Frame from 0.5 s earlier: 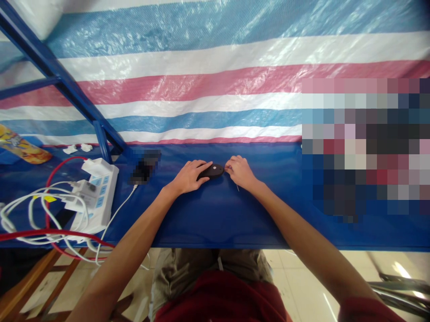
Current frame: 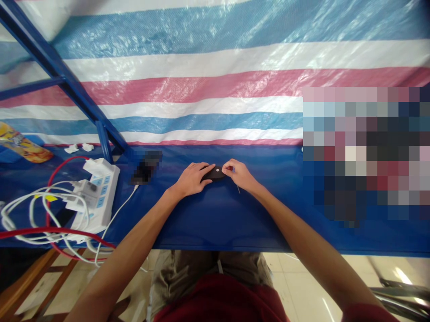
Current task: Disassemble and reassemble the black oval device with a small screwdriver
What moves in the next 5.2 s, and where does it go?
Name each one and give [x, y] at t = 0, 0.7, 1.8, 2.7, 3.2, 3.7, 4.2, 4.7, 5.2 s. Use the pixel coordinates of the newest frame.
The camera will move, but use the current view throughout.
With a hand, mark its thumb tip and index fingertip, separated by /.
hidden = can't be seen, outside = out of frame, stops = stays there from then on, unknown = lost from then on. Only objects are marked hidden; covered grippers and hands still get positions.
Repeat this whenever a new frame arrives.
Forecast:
small red and blue screwdriver: [238, 187] [238, 186] [240, 163] [230, 159] [229, 158] [230, 156] [230, 154] [233, 151] [229, 153]
right hand: [224, 170]/[223, 172] [224, 170]/[223, 171] [240, 152]/[241, 143] [235, 152]/[231, 143] [234, 152]/[232, 142] [233, 156]/[232, 144] [233, 151]/[231, 142] [238, 151]/[236, 141] [233, 153]/[230, 143]

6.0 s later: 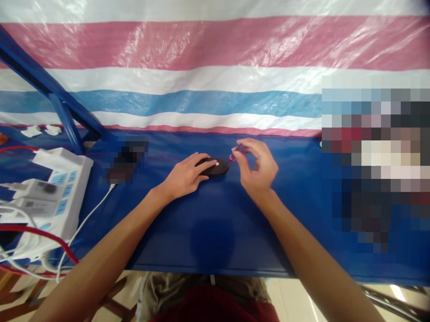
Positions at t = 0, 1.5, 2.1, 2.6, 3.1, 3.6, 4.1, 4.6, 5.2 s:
small red and blue screwdriver: [233, 156] [237, 158] [243, 170] [239, 174] hidden hidden hidden hidden hidden
left hand: [206, 176]/[217, 163] [206, 177]/[227, 167] [206, 177]/[223, 167] [201, 171]/[214, 158] [202, 164]/[208, 155] [205, 169]/[205, 163] [212, 180]/[208, 164] [205, 166]/[208, 156] [207, 173]/[213, 160]
right hand: [241, 155]/[240, 142] [244, 157]/[244, 134] [244, 149]/[242, 143] [222, 165]/[221, 155] [219, 168]/[218, 157] [223, 165]/[220, 161] [224, 164]/[219, 160] [220, 170]/[218, 154] [222, 171]/[226, 172]

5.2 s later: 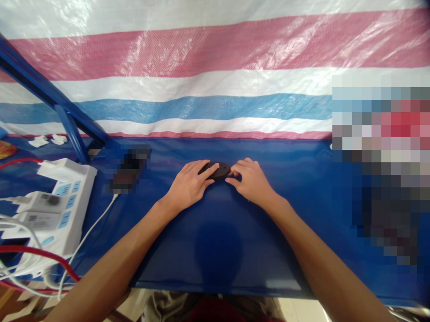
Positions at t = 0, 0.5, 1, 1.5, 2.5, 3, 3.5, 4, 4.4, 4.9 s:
black oval mouse body: [216, 172] [216, 173] [217, 174] [218, 173] [216, 184] stops
left hand: [212, 180]/[218, 166] [213, 181]/[221, 168] [214, 181]/[222, 169] [214, 181]/[222, 168] [216, 189]/[216, 164] stops
right hand: [228, 178]/[232, 178] [233, 165]/[232, 169] [231, 170]/[229, 172] [228, 172]/[225, 169] [221, 179]/[222, 170] [221, 187]/[221, 172] [220, 187]/[221, 173] [221, 186]/[220, 169] stops

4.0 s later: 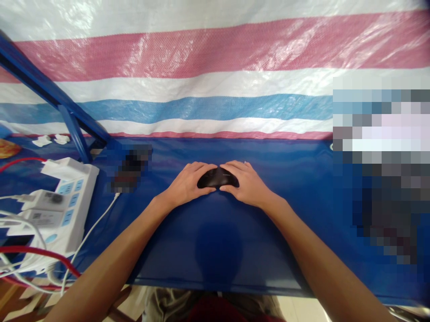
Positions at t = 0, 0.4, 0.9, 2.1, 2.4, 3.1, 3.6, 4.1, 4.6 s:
black mouse top shell: [217, 177] [217, 177] [218, 176] [214, 166] [216, 165] [216, 159] stops
orange and green circuit board: hidden hidden hidden [212, 185] [213, 186] [216, 172] [218, 170] [218, 166] [215, 168]
left hand: [215, 189]/[216, 168] [213, 189]/[216, 170] [213, 188]/[217, 166] [203, 164]/[203, 151] [211, 183]/[204, 176] [210, 177]/[212, 167] [214, 177]/[215, 161] [211, 174]/[214, 159] [209, 174]/[210, 162]
right hand: [221, 185]/[220, 169] [221, 185]/[220, 171] [220, 184]/[219, 168] [233, 167]/[224, 157] [233, 167]/[225, 160] [219, 180]/[217, 167] [229, 167]/[228, 177] [231, 170]/[225, 169] [237, 163]/[231, 159]

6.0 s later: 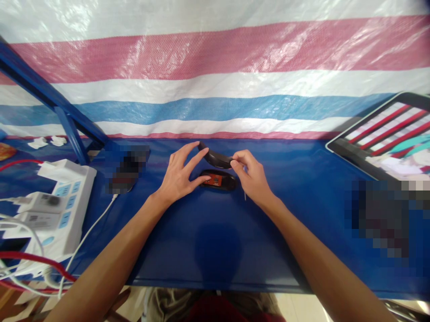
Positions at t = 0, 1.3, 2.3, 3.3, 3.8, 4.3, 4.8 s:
black oval mouse body: [219, 182] [214, 184] [215, 174] [213, 173] [215, 175] stops
small red and blue screwdriver: [245, 192] hidden [238, 177] [244, 183] [243, 183] [244, 177] [251, 155]
black mouse top shell: [217, 158] [214, 176] hidden hidden hidden hidden hidden
left hand: [210, 176]/[206, 150] [212, 186]/[212, 158] [215, 185]/[216, 163] [212, 183]/[217, 165] [213, 184]/[218, 167] [215, 184]/[221, 169] [215, 186]/[223, 171]
right hand: [232, 160]/[232, 162] [221, 184]/[215, 167] [222, 173]/[218, 165] [231, 168]/[229, 171] [229, 171]/[227, 173] [238, 165]/[239, 156] [254, 157]/[270, 135]

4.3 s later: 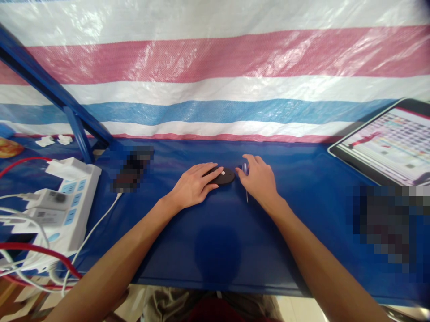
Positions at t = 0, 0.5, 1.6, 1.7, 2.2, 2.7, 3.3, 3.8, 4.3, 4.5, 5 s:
small red and blue screwdriver: [246, 179] [254, 157] [242, 163] [242, 164] [240, 166] [239, 169] [238, 169] [241, 166] [241, 165] [243, 168] [244, 169]
right hand: [240, 167]/[241, 158] [257, 160]/[273, 138] [247, 167]/[250, 153] [248, 166]/[249, 152] [248, 161]/[246, 145] [245, 162]/[244, 148] [243, 158]/[242, 146] [246, 165]/[249, 149] [250, 167]/[244, 150] [250, 164]/[246, 148] [250, 164]/[252, 147]

